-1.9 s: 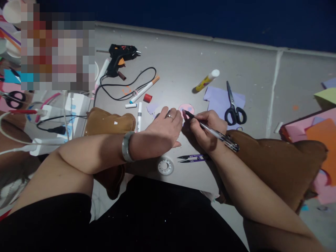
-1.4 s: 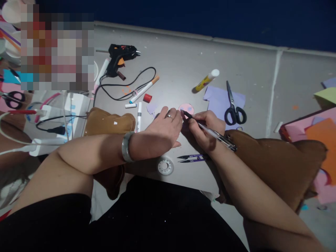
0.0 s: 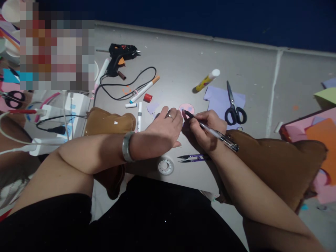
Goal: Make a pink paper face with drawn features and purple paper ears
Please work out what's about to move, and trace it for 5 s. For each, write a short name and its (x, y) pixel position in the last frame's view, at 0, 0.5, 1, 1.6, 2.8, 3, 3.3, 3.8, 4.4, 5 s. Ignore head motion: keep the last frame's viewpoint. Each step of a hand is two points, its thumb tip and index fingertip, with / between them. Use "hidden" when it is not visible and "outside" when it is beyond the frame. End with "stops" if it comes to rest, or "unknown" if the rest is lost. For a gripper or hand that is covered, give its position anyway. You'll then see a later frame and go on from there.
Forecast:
black gel pen with clear barrel: (211, 130) (211, 130) (227, 130) (224, 129) (228, 130) (223, 129) (216, 128) (214, 128) stops
right hand: (190, 119)/(193, 119) (190, 120)/(193, 120) (202, 117)/(207, 118) (199, 117)/(203, 118) (204, 116)/(208, 115) (197, 117)/(201, 116) (192, 117)/(197, 118) stops

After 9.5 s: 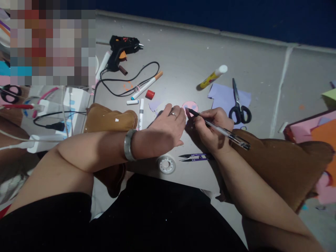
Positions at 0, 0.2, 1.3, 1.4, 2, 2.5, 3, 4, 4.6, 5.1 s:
black gel pen with clear barrel: (218, 128) (218, 128) (218, 128) (218, 128) (220, 128) (220, 128) (219, 128) (220, 129) (220, 129) (237, 130)
right hand: (194, 117)/(196, 116) (194, 116)/(197, 116) (193, 117)/(197, 116) (193, 117)/(197, 116) (195, 117)/(199, 116) (195, 117)/(199, 116) (194, 117)/(198, 116) (196, 117)/(198, 116) (194, 116)/(199, 116) (210, 114)/(215, 115)

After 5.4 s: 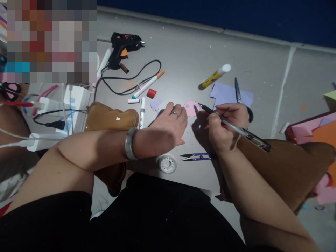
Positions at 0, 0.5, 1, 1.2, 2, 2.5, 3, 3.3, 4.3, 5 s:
right hand: (210, 113)/(215, 110) (208, 113)/(213, 116) (208, 116)/(211, 117) (205, 115)/(210, 116) (204, 115)/(209, 116) (204, 115)/(210, 117) (207, 116)/(210, 118) (205, 116)/(211, 118) (204, 116)/(208, 116) (205, 115)/(211, 118)

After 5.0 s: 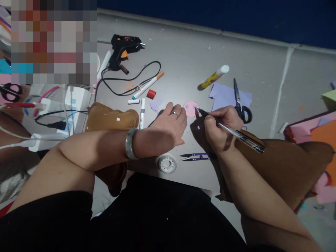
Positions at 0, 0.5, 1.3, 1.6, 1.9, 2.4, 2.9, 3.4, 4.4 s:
black gel pen with clear barrel: (230, 130) (221, 128) (220, 129) (220, 129) (220, 129) (219, 129) (220, 131) (220, 132) (221, 134)
right hand: (204, 116)/(210, 118) (196, 116)/(200, 116) (195, 117)/(198, 117) (196, 117)/(197, 116) (196, 116)/(197, 116) (194, 116)/(197, 116) (195, 118)/(197, 117) (194, 120)/(197, 118) (197, 121)/(198, 120)

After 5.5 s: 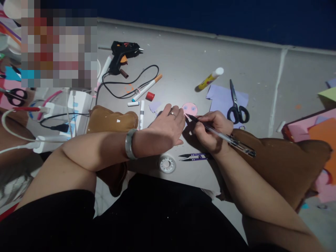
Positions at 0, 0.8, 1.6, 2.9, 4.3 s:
black gel pen with clear barrel: (220, 134) (221, 134) (220, 134) (214, 129) (237, 133)
right hand: (196, 123)/(199, 122) (195, 122)/(199, 122) (196, 122)/(199, 121) (193, 118)/(196, 118) (209, 116)/(214, 117)

